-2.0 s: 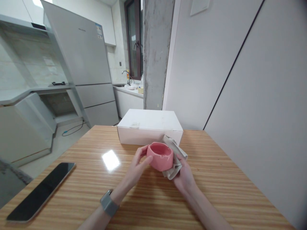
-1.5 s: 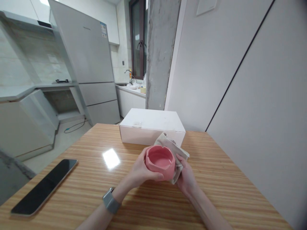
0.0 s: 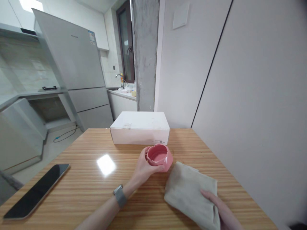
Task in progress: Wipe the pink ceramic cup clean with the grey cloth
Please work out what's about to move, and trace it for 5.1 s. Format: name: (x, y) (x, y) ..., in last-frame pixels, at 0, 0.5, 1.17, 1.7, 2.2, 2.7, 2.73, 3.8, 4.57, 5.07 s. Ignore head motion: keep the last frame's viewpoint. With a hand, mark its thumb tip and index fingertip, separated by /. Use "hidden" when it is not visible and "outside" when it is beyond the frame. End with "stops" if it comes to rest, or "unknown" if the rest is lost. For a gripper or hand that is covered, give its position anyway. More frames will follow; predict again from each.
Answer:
pink ceramic cup: (160, 158) (184, 154) (186, 155) (186, 155) (186, 155) (186, 155) (186, 155) (186, 155) (186, 155) (183, 153)
grey cloth: (192, 194) (208, 198) (205, 193) stops
left hand: (164, 167)/(153, 148) (193, 165)/(179, 145) (189, 169)/(184, 151) (136, 196)/(135, 207) (136, 196)/(136, 207) (136, 196)/(135, 207) (136, 196)/(135, 207) (135, 197)/(135, 207) (189, 177)/(184, 147) (192, 162)/(180, 145)
right hand: (200, 189)/(194, 187) (211, 188)/(210, 173) (203, 179)/(201, 176) (149, 199)/(152, 212) (150, 200)/(152, 211) (149, 200)/(152, 212) (149, 200)/(151, 212) (150, 201)/(152, 212) (150, 203)/(152, 213) (152, 205)/(151, 209)

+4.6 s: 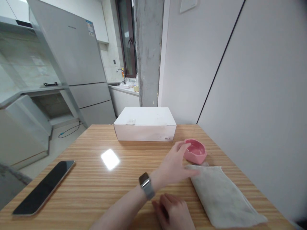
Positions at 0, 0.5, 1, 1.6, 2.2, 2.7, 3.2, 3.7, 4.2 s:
pink ceramic cup: (195, 151) (191, 151) (120, 142) (116, 144) (111, 146) stops
grey cloth: (221, 194) (221, 194) (221, 194) (221, 194) (189, 195) (105, 192) (91, 192) stops
left hand: (202, 176)/(195, 145) (202, 160)/(189, 142) (126, 145)/(113, 134) unknown
right hand: (158, 202)/(161, 211) (161, 203)/(159, 207) (158, 200)/(162, 211) (182, 200)/(182, 200) (183, 210)/(182, 199) unknown

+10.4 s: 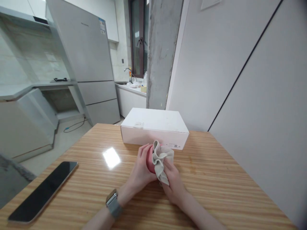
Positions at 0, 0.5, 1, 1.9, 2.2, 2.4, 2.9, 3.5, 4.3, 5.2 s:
pink ceramic cup: (151, 160) (149, 173) (163, 163) (158, 170) (156, 173) (165, 164) (157, 172) (159, 170) (156, 173) (157, 173)
grey cloth: (162, 162) (158, 188) (173, 169) (170, 178) (165, 181) (178, 170) (166, 182) (168, 181) (165, 187) (165, 186)
left hand: (161, 172)/(154, 146) (153, 155)/(160, 164) (159, 160)/(165, 154) (156, 157)/(162, 159) (159, 159)/(163, 166) (163, 168)/(167, 161) (154, 157)/(160, 163) (152, 156)/(160, 163) (154, 159)/(158, 162) unknown
right hand: (160, 174)/(152, 162) (161, 196)/(151, 190) (170, 178)/(163, 174) (168, 188)/(161, 181) (163, 192)/(157, 185) (174, 180)/(167, 177) (165, 195)/(157, 183) (167, 192)/(159, 183) (166, 195)/(158, 186) (164, 198)/(158, 187)

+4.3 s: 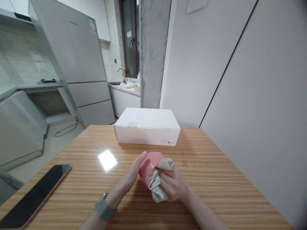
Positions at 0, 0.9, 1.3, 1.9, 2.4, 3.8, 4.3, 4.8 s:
pink ceramic cup: (150, 168) (151, 168) (160, 162) (155, 166) (152, 168) (157, 160) (153, 162) (155, 169)
grey cloth: (159, 180) (159, 179) (170, 167) (164, 173) (161, 179) (170, 157) (170, 152) (162, 155)
right hand: (159, 186)/(152, 179) (157, 189)/(152, 180) (167, 176)/(161, 172) (162, 182)/(157, 177) (160, 188)/(154, 178) (171, 158)/(166, 156) (171, 150)/(165, 152) (162, 153)/(159, 152)

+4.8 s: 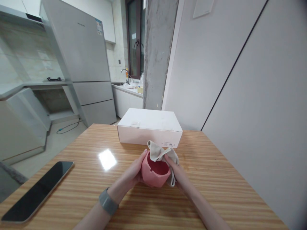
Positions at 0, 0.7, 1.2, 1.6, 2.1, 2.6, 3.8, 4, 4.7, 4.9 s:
pink ceramic cup: (156, 170) (158, 175) (156, 162) (158, 172) (158, 166) (155, 161) (159, 162) (160, 171) (158, 165) (160, 175)
grey cloth: (164, 157) (166, 158) (165, 154) (164, 154) (167, 154) (165, 151) (168, 151) (166, 154) (167, 153) (166, 157)
left hand: (148, 151)/(156, 157) (150, 153)/(160, 162) (150, 152)/(156, 151) (150, 155)/(158, 160) (150, 153)/(157, 155) (153, 155)/(156, 154) (149, 152)/(156, 155) (150, 154)/(160, 163) (148, 151)/(159, 154) (151, 157)/(160, 160)
right hand: (164, 155)/(160, 154) (168, 153)/(164, 153) (167, 156)/(163, 153) (168, 154)/(163, 153) (169, 154)/(165, 151) (166, 155)/(163, 151) (170, 153)/(167, 150) (169, 153)/(165, 153) (170, 155)/(166, 153) (169, 156)/(166, 158)

